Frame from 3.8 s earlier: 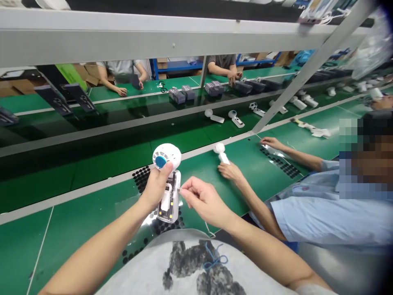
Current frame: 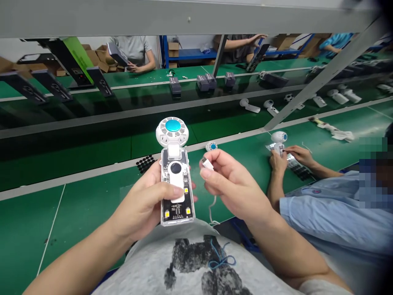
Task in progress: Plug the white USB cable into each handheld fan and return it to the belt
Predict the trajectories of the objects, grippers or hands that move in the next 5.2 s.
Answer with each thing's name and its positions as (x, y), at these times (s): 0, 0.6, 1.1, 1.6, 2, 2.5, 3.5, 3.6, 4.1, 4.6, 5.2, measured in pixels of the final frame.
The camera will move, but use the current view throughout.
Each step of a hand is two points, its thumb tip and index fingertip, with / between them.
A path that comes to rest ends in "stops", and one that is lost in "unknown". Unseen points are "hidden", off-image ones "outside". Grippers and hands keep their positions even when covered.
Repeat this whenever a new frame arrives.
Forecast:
white handheld fan with blue center: (175, 169) (199, 182) (200, 191) (199, 194) (199, 195) (194, 195) (185, 188) (184, 188) (184, 182) (179, 186) (172, 191)
white USB cable: (214, 199) (214, 224) (209, 223) (205, 221) (205, 226) (203, 225) (204, 181) (204, 181) (204, 180) (198, 184) (190, 188)
left hand: (186, 189)/(184, 165) (193, 188)/(197, 179) (190, 205)/(198, 185) (184, 209)/(192, 188) (182, 215)/(192, 190) (187, 210)/(197, 195) (200, 235)/(191, 188) (200, 235)/(190, 189) (198, 240)/(189, 192) (197, 238)/(188, 193) (191, 243)/(182, 195)
right hand: (203, 167)/(204, 164) (205, 167)/(193, 164) (202, 187)/(196, 170) (198, 197)/(193, 177) (200, 194)/(197, 177) (199, 182)/(187, 176) (186, 185)/(184, 180) (185, 188)/(185, 182) (184, 190)/(183, 179) (179, 190)/(179, 184) (173, 200)/(172, 188)

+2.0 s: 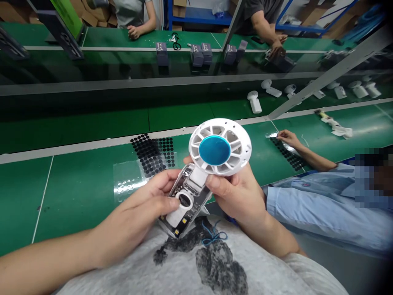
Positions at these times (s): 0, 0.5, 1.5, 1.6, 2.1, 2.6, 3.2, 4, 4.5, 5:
white handheld fan with blue center: (199, 177) (193, 176) (183, 167) (182, 168) (182, 161) (176, 165) (169, 170) (133, 150) (151, 140) (165, 137)
white USB cable: (204, 210) (202, 208) (207, 162) (206, 162) (207, 161) (199, 164) (190, 169) (154, 188) (172, 172) (184, 160)
left hand: (178, 195)/(190, 171) (183, 191)/(194, 176) (197, 217)/(189, 168) (196, 217)/(187, 169) (193, 221)/(186, 172) (192, 220)/(185, 173) (186, 224)/(179, 175) (150, 188)/(151, 155) (159, 167)/(163, 148) (174, 171)/(172, 145)
right hand: (202, 175)/(198, 157) (202, 162)/(187, 155) (186, 165)/(183, 159) (184, 168)/(183, 161) (183, 170)/(183, 157) (177, 169)/(177, 163) (168, 179)/(168, 167) (133, 158)/(133, 144) (155, 140)/(153, 137) (167, 144)/(166, 133)

